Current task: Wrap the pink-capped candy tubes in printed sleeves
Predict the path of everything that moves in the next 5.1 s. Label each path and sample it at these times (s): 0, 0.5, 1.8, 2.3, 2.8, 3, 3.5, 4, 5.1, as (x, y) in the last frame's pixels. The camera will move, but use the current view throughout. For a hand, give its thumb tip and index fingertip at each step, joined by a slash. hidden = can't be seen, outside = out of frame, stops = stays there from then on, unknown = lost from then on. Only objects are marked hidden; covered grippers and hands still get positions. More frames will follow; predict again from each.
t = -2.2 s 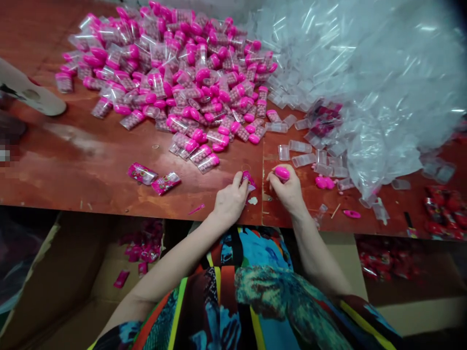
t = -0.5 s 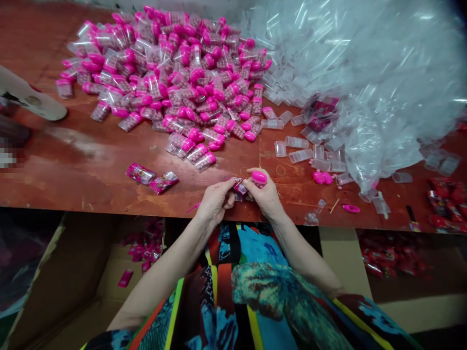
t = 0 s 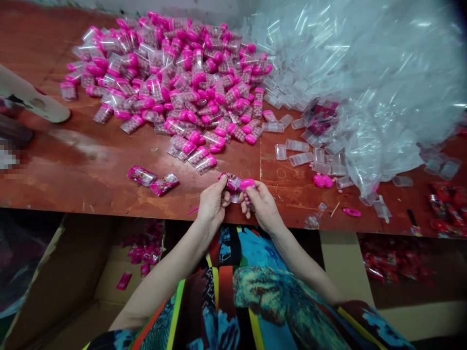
pink-capped candy tube: (247, 189) (243, 192) (239, 191) (239, 188) (239, 187) (238, 186) (179, 182) stops
pink printed sleeve: (232, 183) (231, 182) (224, 177) (229, 173) (234, 182) (235, 185) (179, 182) stops
pink-capped candy tube: (206, 164) (206, 164) (206, 164) (206, 164) (206, 164) (206, 164) (206, 164) (206, 164) (222, 163)
pink printed sleeve: hidden hidden hidden hidden hidden hidden (239, 192) (236, 183) (198, 181)
left hand: (230, 169)/(225, 189) (246, 178)/(237, 200) (239, 180)/(236, 197) (243, 183)/(239, 195) (245, 187)/(237, 202) (243, 190)/(236, 205) (204, 178)/(215, 194) (243, 185)/(233, 198) (203, 170)/(195, 187)
right hand: (243, 186)/(246, 186) (236, 195)/(239, 181) (237, 195)/(234, 184) (234, 202)/(237, 177) (232, 201)/(235, 177) (230, 197)/(232, 178) (243, 192)/(240, 190) (241, 187)/(239, 179) (222, 171)/(224, 163)

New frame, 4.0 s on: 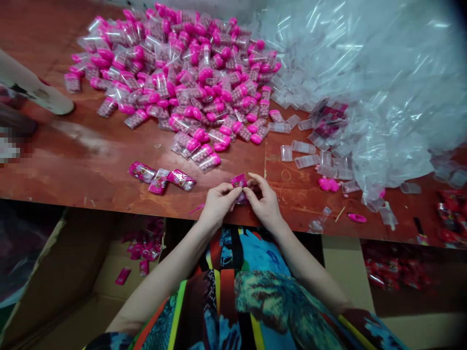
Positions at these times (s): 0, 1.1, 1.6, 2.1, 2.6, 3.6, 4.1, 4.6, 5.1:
pink-capped candy tube: (209, 162) (224, 162) (239, 180) (242, 185) (240, 189) stops
pink printed sleeve: (239, 183) (196, 179) (220, 173) (230, 170) (224, 176) (227, 168) (225, 168) (225, 171) (223, 173)
left hand: (247, 186)/(236, 198) (206, 169)/(198, 185) (223, 165)/(218, 174) (245, 169)/(238, 189) (240, 176)/(235, 195) (239, 177)/(239, 191) (239, 170)/(233, 189) (239, 172)/(234, 190) (237, 178)/(237, 188)
right hand: (244, 188)/(242, 179) (225, 170)/(227, 162) (242, 184)/(241, 172) (240, 190)/(244, 175) (242, 191)/(244, 180) (245, 187)/(244, 180) (238, 194)/(242, 180) stops

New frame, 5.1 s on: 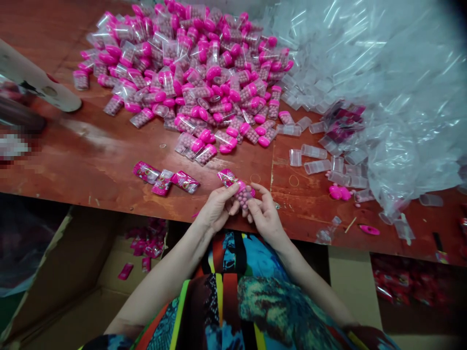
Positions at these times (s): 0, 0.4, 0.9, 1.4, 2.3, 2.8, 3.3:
pink-capped candy tube: (244, 193) (246, 193) (257, 190) (280, 206) (192, 176) stops
pink printed sleeve: (228, 179) (233, 176) (246, 173) (278, 202) (192, 176) stops
pink printed sleeve: (246, 201) (246, 201) (246, 201) (246, 201) (246, 201) (253, 201) (266, 217)
left hand: (242, 182)/(242, 194) (241, 181)/(237, 189) (261, 176)/(256, 192) (306, 233)/(282, 231) (184, 181)/(166, 171) (206, 202)/(204, 199) (287, 230)/(255, 224)
right hand: (246, 200)/(246, 186) (251, 198)/(251, 186) (254, 200)/(261, 182) (284, 219)/(281, 195) (267, 201)/(258, 192) (255, 197)/(247, 202) (253, 216)/(256, 214)

